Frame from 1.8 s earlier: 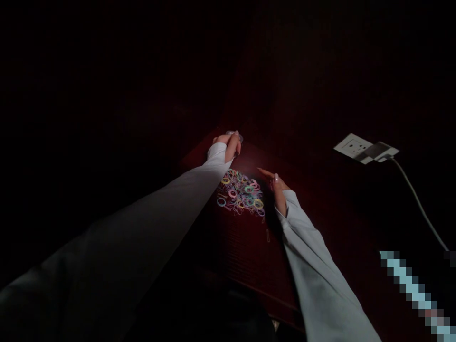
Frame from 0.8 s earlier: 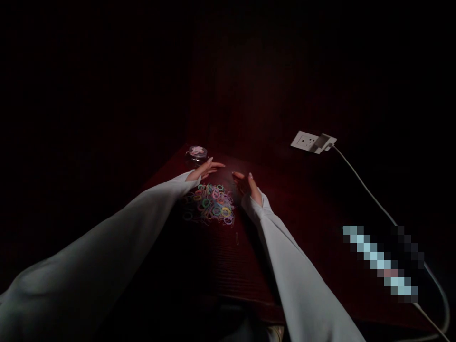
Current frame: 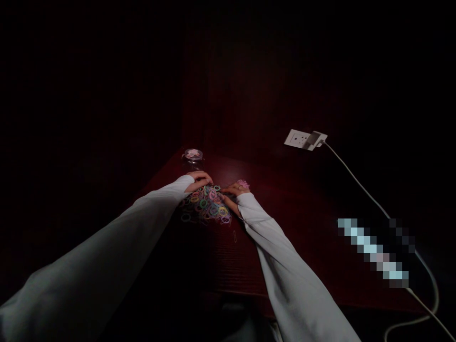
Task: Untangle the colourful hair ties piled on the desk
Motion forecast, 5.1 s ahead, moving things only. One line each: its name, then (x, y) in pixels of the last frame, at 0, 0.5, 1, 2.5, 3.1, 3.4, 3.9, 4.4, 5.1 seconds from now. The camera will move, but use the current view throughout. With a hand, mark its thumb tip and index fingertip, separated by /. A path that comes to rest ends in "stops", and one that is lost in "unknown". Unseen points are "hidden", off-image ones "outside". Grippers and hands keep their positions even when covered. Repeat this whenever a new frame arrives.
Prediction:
left hand: (210, 178)/(211, 184) (207, 174)/(208, 180) (209, 176)/(209, 181) (216, 188)/(217, 190) (215, 185)/(217, 189) (215, 185)/(217, 188) (219, 181)/(219, 186) (226, 185)/(220, 191) (226, 187)/(219, 193)
right hand: (216, 195)/(216, 193) (210, 205)/(212, 200) (217, 190)/(219, 188) (223, 196)/(226, 196) (211, 212)/(211, 204) (210, 210)/(212, 204) (217, 185)/(220, 188) unknown

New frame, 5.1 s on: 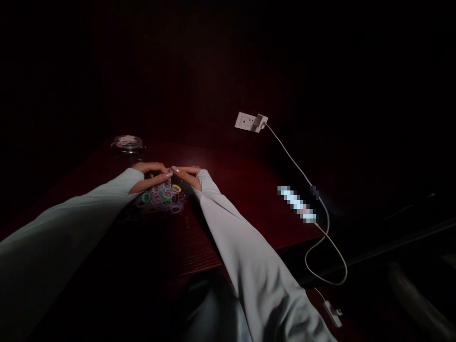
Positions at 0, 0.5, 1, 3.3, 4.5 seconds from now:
thin purple hair tie: (172, 171) (177, 168) (175, 173) (216, 156) (220, 175)
right hand: (165, 164)/(163, 169) (177, 158)/(178, 164) (167, 168)/(175, 175) (210, 151)/(207, 158) (223, 168)/(224, 173)

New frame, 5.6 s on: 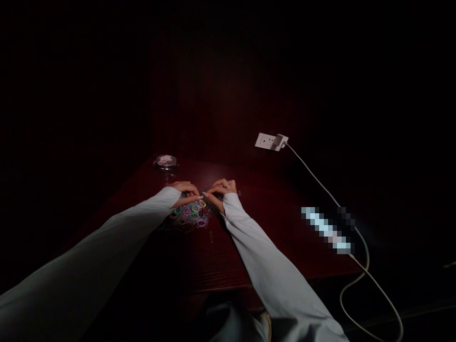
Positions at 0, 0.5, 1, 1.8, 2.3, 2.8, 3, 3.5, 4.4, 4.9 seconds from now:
left hand: (201, 196)/(197, 200) (192, 180)/(197, 177) (193, 182)/(197, 181) (192, 182)/(195, 187) (193, 185)/(195, 189) (194, 187)/(195, 190) (194, 188)/(195, 191) stops
right hand: (201, 189)/(202, 193) (246, 183)/(245, 187) (233, 185)/(233, 186) (202, 194)/(204, 192) (202, 193)/(204, 193) (201, 198)/(203, 195) (200, 198)/(201, 195) (201, 195)/(203, 194) (202, 187)/(202, 185) (197, 195)/(197, 192)

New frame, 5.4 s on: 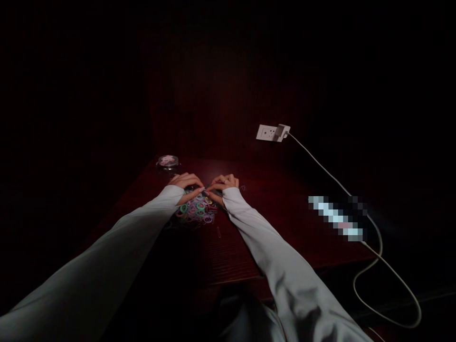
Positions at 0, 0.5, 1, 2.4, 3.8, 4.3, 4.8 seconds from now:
left hand: (202, 187)/(201, 189) (201, 186)/(197, 191) (200, 185)/(197, 191) (201, 186)/(197, 191) (201, 187)/(196, 192) (200, 184)/(195, 191) (195, 179)/(191, 184)

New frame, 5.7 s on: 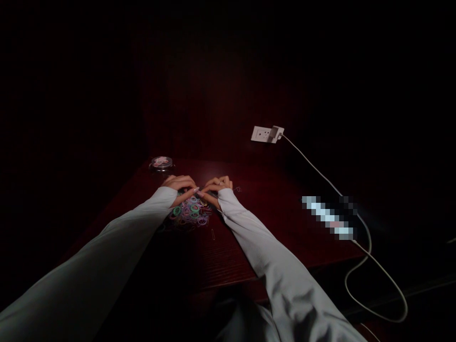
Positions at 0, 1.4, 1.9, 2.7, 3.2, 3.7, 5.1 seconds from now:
thin purple hair tie: (199, 192) (233, 190) hidden hidden hidden hidden hidden
left hand: (196, 188)/(194, 193) (184, 180)/(184, 187) (178, 172)/(178, 184) (197, 211)/(199, 202) (187, 193)/(189, 190) (187, 188)/(188, 194) (185, 179)/(190, 191)
right hand: (195, 193)/(197, 194) (234, 188)/(232, 186) (235, 181)/(232, 174) (207, 186)/(206, 193) (206, 197)/(203, 198) (198, 189)/(199, 194) (188, 196)/(187, 196)

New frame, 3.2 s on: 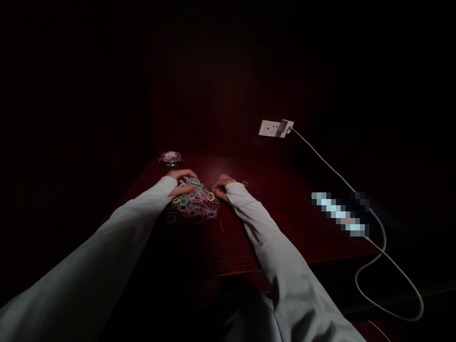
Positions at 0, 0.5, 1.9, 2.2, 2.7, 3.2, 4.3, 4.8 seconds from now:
thin pink hair tie: hidden hidden hidden (199, 183) (200, 184) (199, 184) (231, 172) hidden
left hand: (194, 186)/(197, 183) (195, 181)/(196, 187) (193, 172)/(197, 185) (198, 178)/(196, 186) (199, 176)/(190, 185) (200, 177)/(191, 185) (194, 173)/(191, 183) (195, 181)/(204, 185)
right hand: (213, 190)/(210, 192) (205, 183)/(206, 188) (195, 189)/(195, 189) (198, 186)/(198, 185) (197, 187)/(197, 185) (194, 185)/(195, 190) (230, 171)/(228, 174) (210, 209)/(213, 179)

